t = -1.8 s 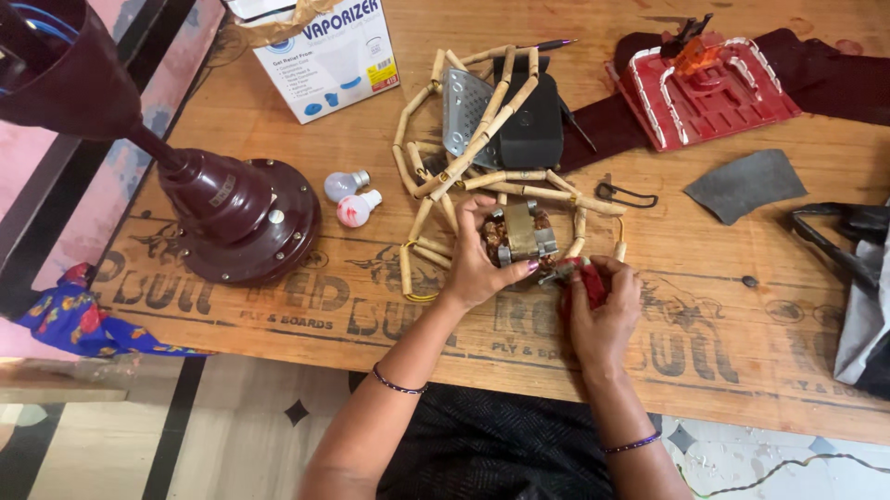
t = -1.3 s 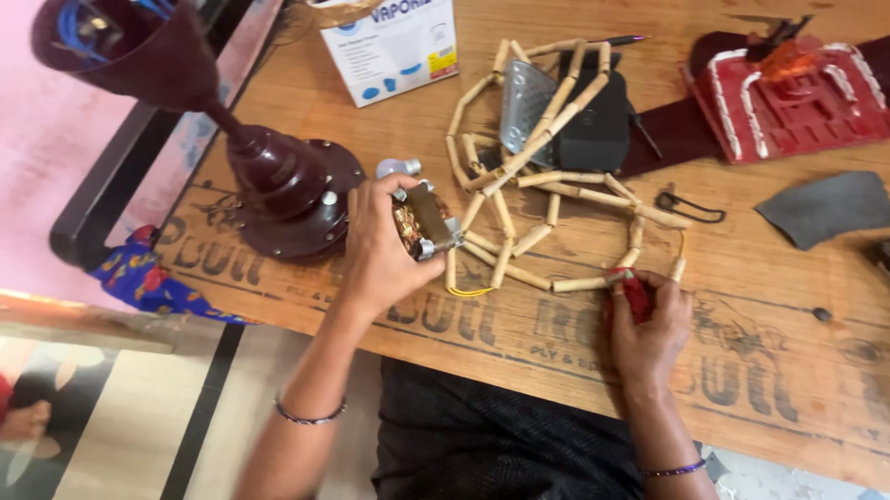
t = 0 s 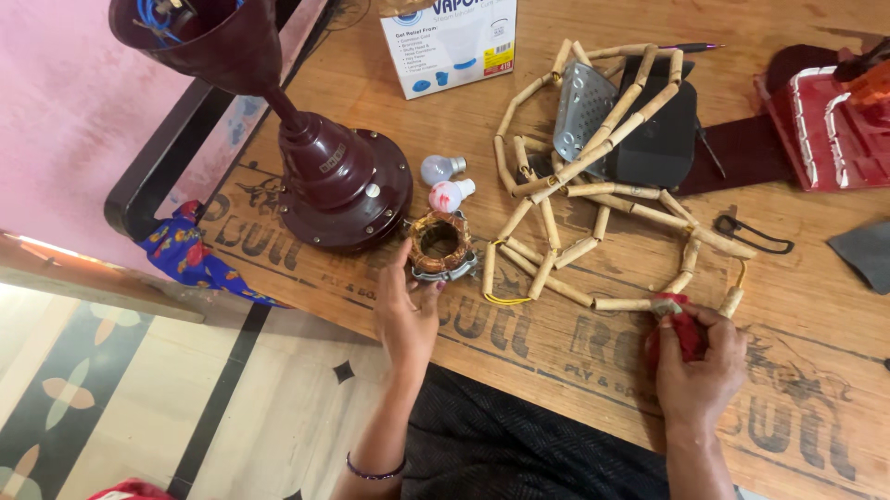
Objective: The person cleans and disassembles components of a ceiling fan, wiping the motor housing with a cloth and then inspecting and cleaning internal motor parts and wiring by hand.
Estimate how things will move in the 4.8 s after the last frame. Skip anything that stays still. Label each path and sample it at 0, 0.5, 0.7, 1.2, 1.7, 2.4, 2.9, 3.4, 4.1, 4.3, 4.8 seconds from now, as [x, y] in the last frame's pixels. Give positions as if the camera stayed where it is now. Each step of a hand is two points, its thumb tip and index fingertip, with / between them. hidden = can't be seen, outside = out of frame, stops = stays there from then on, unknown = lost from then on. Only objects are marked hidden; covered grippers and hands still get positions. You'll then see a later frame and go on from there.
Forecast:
copper-wound motor stator: [441, 247] [455, 200] [453, 178] [449, 142] [444, 130] stops
red cleaning cloth: [674, 331] [676, 331] [675, 331] [677, 328] [672, 323] [664, 322] [656, 316] [652, 313] [654, 319] [699, 332] [635, 353]
black plastic housing: [654, 129] [654, 129] [654, 129] [654, 129] [654, 129] [654, 129] [654, 129] [654, 129] [690, 110] [668, 193] [666, 310]
clear light bulb: [441, 169] [441, 169] [447, 129] [499, 107] [487, 104] [479, 109] stops
white bulb with red marks: [448, 196] [432, 168] [432, 150] hidden hidden hidden hidden hidden hidden hidden hidden
perforated metal plate: [584, 114] [584, 114] [584, 114] [584, 114] [584, 114] [584, 114] [575, 115] [590, 125] [612, 138] stops
left hand: [445, 285]/[411, 239] [459, 237]/[451, 205] [458, 215]/[451, 185] [442, 169]/[443, 137] [487, 139]/[501, 104] [615, 206]/[637, 199] [644, 132]/[644, 82] [612, 115]/[607, 81] [651, 80]/[662, 97] [603, 186]/[608, 160] [600, 343]/[619, 297]
right hand: [666, 321]/[687, 318] [665, 324]/[687, 315] [664, 324]/[685, 315] [662, 326]/[682, 318] [658, 324]/[671, 308] [646, 325]/[661, 308] [638, 325]/[655, 306] [637, 320]/[650, 302] [638, 321]/[656, 307] [709, 321]/[732, 314] [627, 372]/[669, 344]

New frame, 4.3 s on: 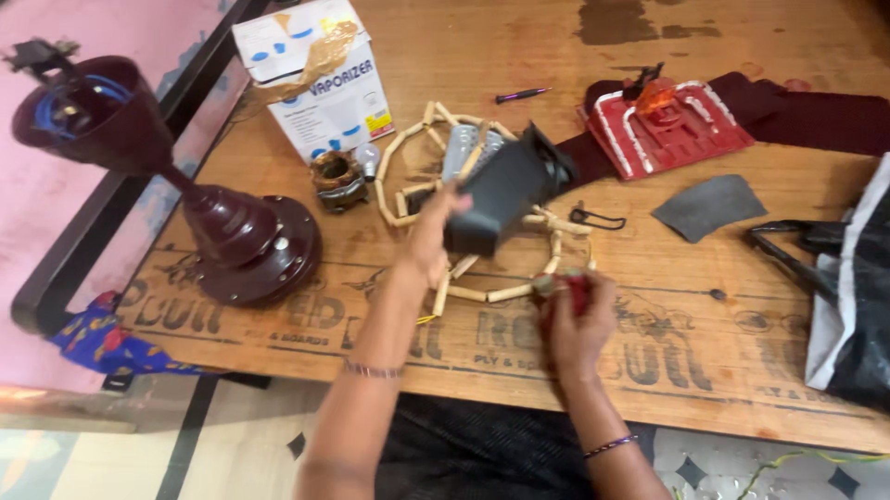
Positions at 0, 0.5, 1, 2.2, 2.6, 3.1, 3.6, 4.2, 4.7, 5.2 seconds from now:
red cleaning cloth: [562, 296] [495, 313] [524, 264] [551, 212] [577, 174] [526, 164] [527, 155] [518, 130] [517, 137] [527, 198]
black plastic housing: [503, 190] [520, 278] [497, 293] [517, 242] [526, 214] [513, 208] [511, 180] [509, 184] [511, 201] [518, 159]
left hand: [458, 195]/[465, 177] [483, 320]/[493, 281] [488, 320]/[494, 279] [518, 296]/[498, 198] [533, 261]/[521, 169] [544, 251]/[522, 166] [532, 189]/[506, 130] [496, 113]/[522, 115] [513, 116]/[523, 124] [527, 125]/[515, 127]
right hand: [566, 285]/[580, 276] [494, 330]/[517, 299] [520, 257]/[537, 241] [548, 196]/[539, 193] [575, 158]/[584, 149] [525, 162]/[532, 140] [525, 162]/[532, 132] [510, 164]/[521, 121] [523, 154]/[523, 114] [517, 232]/[523, 191]

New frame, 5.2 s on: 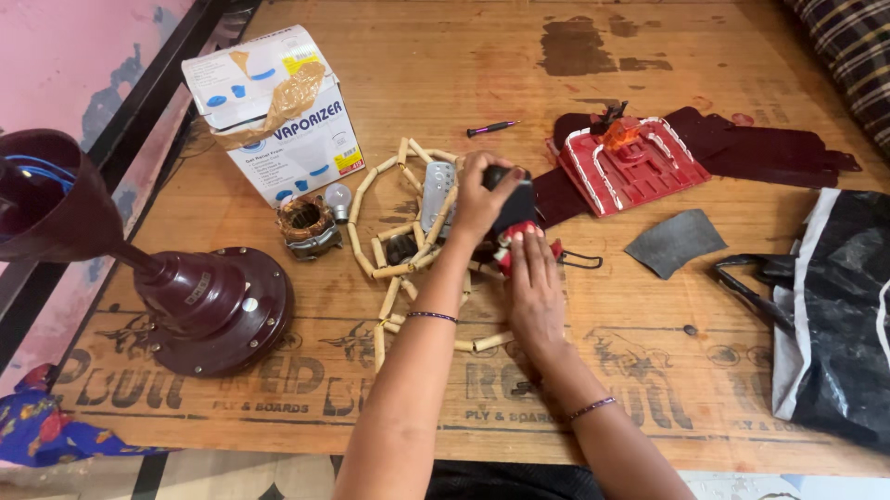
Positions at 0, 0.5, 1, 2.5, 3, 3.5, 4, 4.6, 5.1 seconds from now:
red cleaning cloth: [521, 244] [532, 257] [522, 261] [497, 232] [474, 238] [516, 229] [539, 291] [536, 260] [506, 259]
black plastic housing: [510, 204] [526, 211] [520, 205] [481, 238] [475, 230] [483, 240] [484, 239] [483, 241] [476, 240]
left hand: [519, 171]/[505, 170] [540, 181]/[526, 176] [528, 167]/[518, 170] [483, 206]/[472, 224] [446, 198]/[442, 213] [461, 209]/[454, 223] [450, 207]/[446, 219] [455, 207]/[449, 217] [456, 213]/[455, 220]
right hand: [512, 277]/[518, 238] [519, 285]/[533, 246] [516, 293]/[527, 245] [519, 202]/[524, 172] [473, 255]/[489, 218] [527, 237]/[531, 204] [548, 302]/[546, 285] [528, 275]/[528, 248] [512, 271]/[517, 247]

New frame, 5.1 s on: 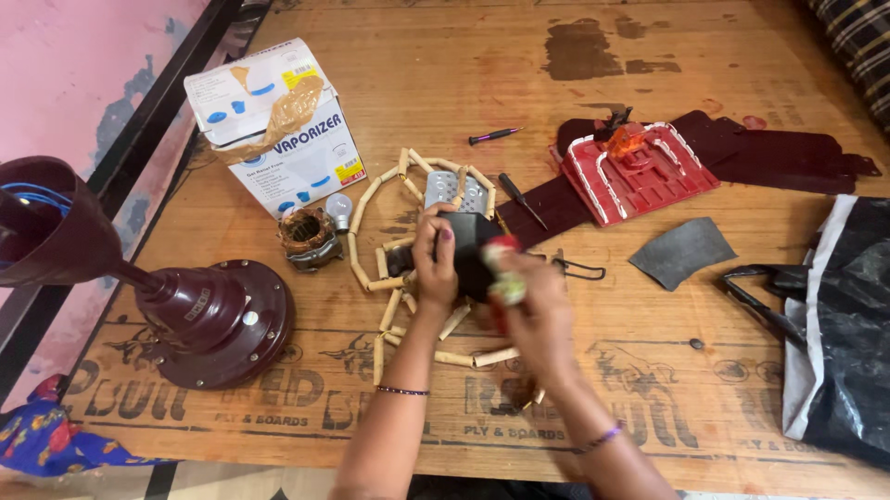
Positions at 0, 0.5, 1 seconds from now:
red cleaning cloth: [502, 275] [543, 298] [498, 248]
black plastic housing: [473, 254] [493, 277] [481, 285]
left hand: [451, 228]/[451, 234] [482, 275]/[472, 250] [471, 246]/[463, 225]
right hand: [508, 287]/[513, 263] [521, 257]/[522, 258] [492, 243]/[495, 215]

